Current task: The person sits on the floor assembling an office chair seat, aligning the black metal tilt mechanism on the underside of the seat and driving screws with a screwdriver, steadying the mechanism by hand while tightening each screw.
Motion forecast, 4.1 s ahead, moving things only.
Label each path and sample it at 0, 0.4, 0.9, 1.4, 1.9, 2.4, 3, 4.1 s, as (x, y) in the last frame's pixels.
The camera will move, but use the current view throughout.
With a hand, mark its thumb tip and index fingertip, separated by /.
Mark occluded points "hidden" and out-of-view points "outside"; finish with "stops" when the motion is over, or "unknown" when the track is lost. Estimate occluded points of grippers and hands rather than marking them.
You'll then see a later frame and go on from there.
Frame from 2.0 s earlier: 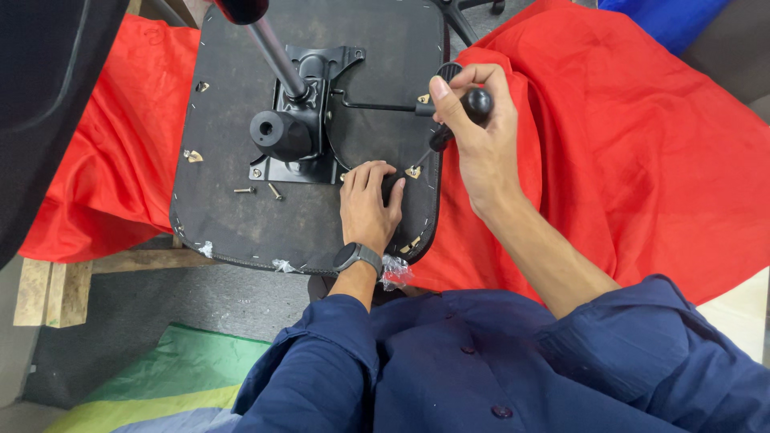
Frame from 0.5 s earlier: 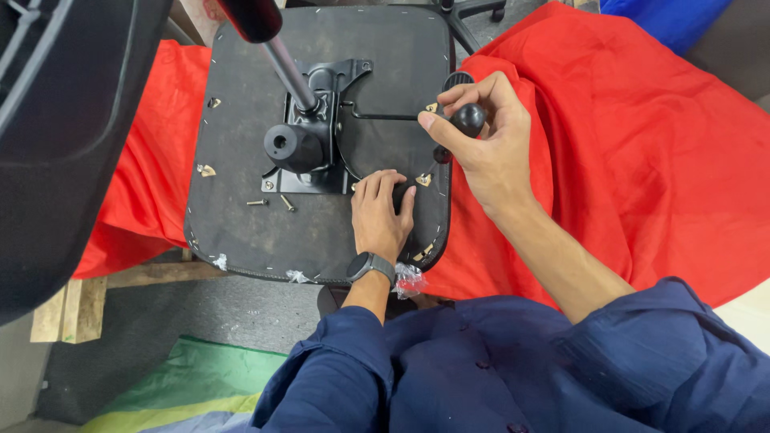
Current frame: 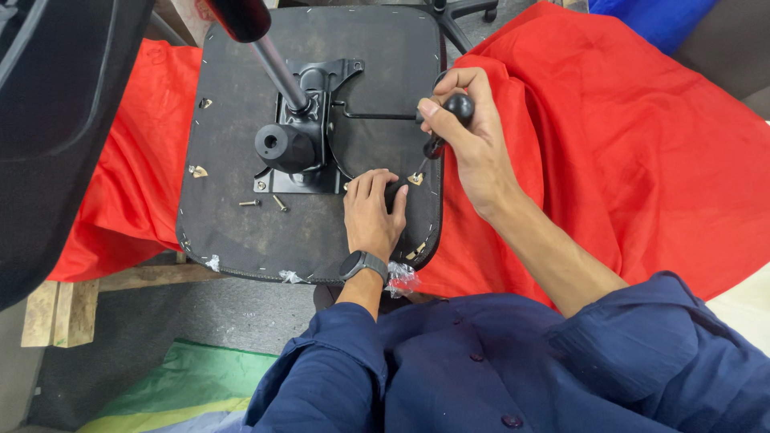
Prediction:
black-handled screwdriver: (445, 127) (444, 124) (439, 120) (454, 123) (432, 117) (436, 117) (451, 127) (436, 111)
right hand: (424, 106)/(441, 96) (411, 108)/(447, 100) (424, 106)/(417, 88) (424, 96)/(449, 106) (404, 122)/(425, 102) (413, 117)/(421, 93) (412, 108)/(442, 114) (414, 110)/(418, 86)

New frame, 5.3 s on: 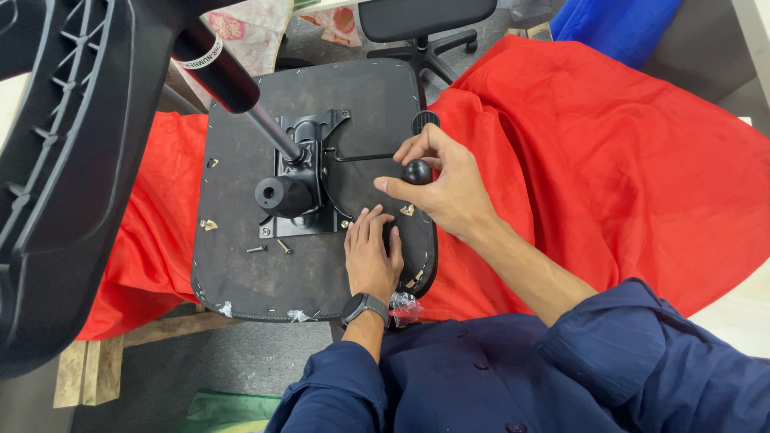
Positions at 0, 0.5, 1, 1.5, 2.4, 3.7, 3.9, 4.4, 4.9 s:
black-handled screwdriver: (416, 177) (418, 170) (427, 184) (409, 169) (401, 171) (430, 172) (410, 168) (430, 176) (416, 166)
right hand: (384, 185)/(410, 169) (390, 181)/(401, 162) (390, 183)/(420, 174) (387, 183)/(389, 156) (384, 184)/(380, 162) (397, 163)/(418, 162) (388, 175)/(393, 148) (394, 170)/(423, 163) (390, 173)/(405, 157)

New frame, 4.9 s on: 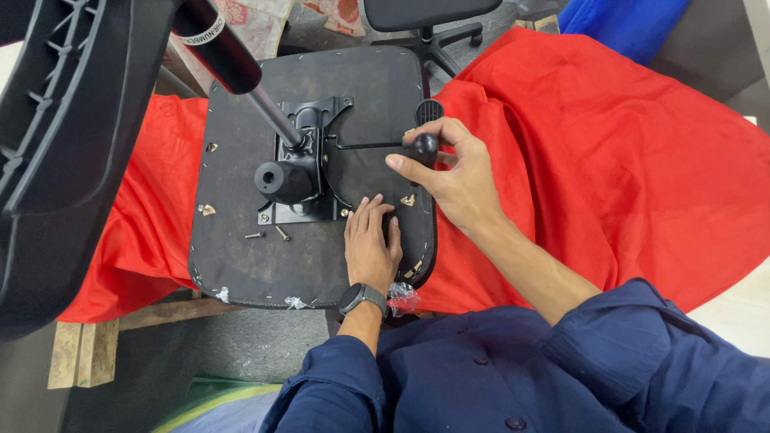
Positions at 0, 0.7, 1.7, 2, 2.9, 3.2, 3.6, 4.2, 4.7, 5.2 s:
black-handled screwdriver: (422, 155) (412, 152) (421, 165) (426, 156) (414, 143) (414, 156) (421, 149) (437, 154) (420, 146) (434, 144)
right hand: (396, 162)/(412, 145) (393, 162)/(399, 138) (385, 168)/(414, 155) (393, 153)/(411, 145) (395, 155)/(395, 128) (383, 164)/(409, 145) (397, 155)/(405, 139) (402, 144)/(429, 142) (398, 153)/(415, 140) (407, 147)/(418, 132)

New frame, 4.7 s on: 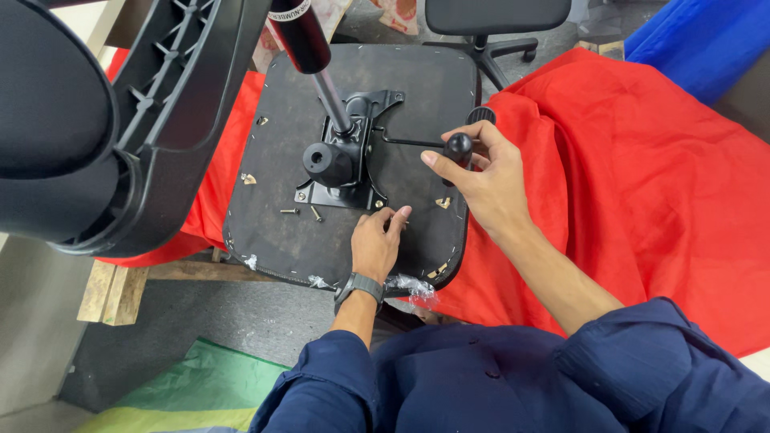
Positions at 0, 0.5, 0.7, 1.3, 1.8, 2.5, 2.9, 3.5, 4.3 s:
black-handled screwdriver: (455, 154) (470, 154) (457, 151) (502, 150) (509, 186) (503, 191) (502, 201) (492, 217) (478, 239)
small metal screw: (405, 223) (390, 217) (393, 221) (404, 233) (431, 268) (449, 275) (449, 277) (444, 269) (439, 275)
left hand: (409, 210)/(399, 226) (408, 212)/(399, 221) (411, 218)/(401, 221) (418, 235)/(415, 228) (435, 272)/(432, 262) (444, 278)/(441, 275) (466, 281)/(444, 279) (447, 275)/(440, 267) (442, 281)/(441, 269)
right hand: (432, 157)/(451, 147) (442, 152)/(456, 139) (441, 161)/(450, 144) (489, 136)/(510, 127) (494, 174)/(514, 164) (494, 199)/(507, 169) (488, 206)/(505, 178) (485, 231)/(490, 199) (473, 254)/(475, 224)

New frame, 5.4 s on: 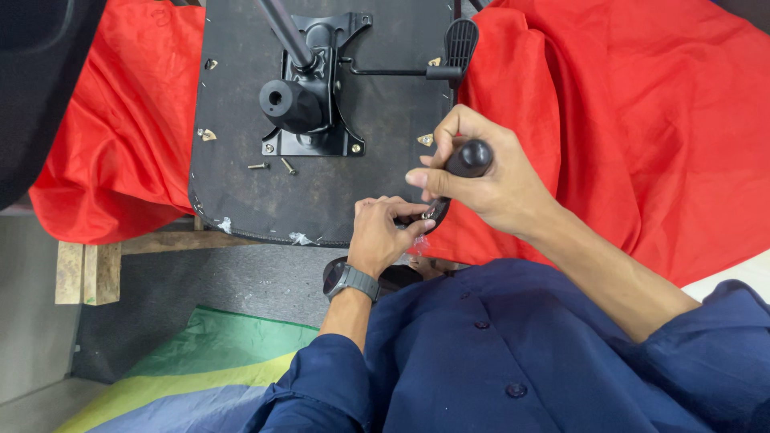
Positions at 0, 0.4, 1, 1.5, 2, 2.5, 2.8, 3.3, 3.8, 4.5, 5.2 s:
black-handled screwdriver: (458, 171) (415, 193) (419, 183) (416, 202) (406, 193) (439, 185) (421, 174) (442, 182) (406, 186) (427, 179) (448, 182)
left hand: (433, 224)/(428, 212) (431, 223)/(412, 221) (433, 228)/(419, 222) (434, 229)/(419, 216) (435, 228)/(415, 226) (433, 224)/(417, 222) (434, 225)/(423, 218) (434, 223)/(422, 216) stops
right hand: (416, 182)/(445, 164) (401, 219)/(400, 184) (403, 204)/(394, 176) (378, 219)/(409, 189) (393, 218)/(369, 183) (386, 195)/(422, 184) (399, 192)/(389, 163) (389, 187)/(424, 176) (389, 208)/(389, 172) (391, 196)/(403, 179) (388, 191)/(433, 180)

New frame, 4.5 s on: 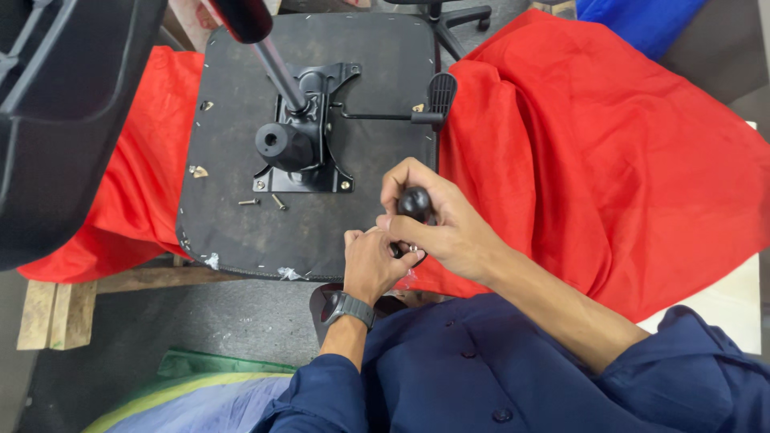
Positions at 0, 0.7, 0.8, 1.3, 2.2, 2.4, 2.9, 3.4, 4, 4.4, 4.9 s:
black-handled screwdriver: (414, 208) (432, 211) (425, 213) (402, 206) (396, 225) (422, 222) (397, 208) (431, 210) (430, 215) (405, 216) (423, 227)
left hand: (423, 256)/(409, 254) (423, 258)/(405, 251) (423, 255)/(405, 246) (424, 258)/(405, 250) (420, 255)/(408, 247) (426, 259)/(410, 243) (425, 265)/(407, 255) (426, 264)/(416, 257) (424, 265)/(409, 260) (425, 265)/(409, 260) (425, 264)/(407, 238)
right hand: (382, 223)/(392, 208) (379, 219)/(419, 210) (374, 221)/(413, 214) (380, 230)/(379, 204) (371, 251)/(382, 221) (373, 240)/(409, 220) (385, 236)/(378, 206) (389, 222)/(409, 206) (385, 229)/(414, 211) (391, 239)/(382, 216) (377, 242)/(405, 226)

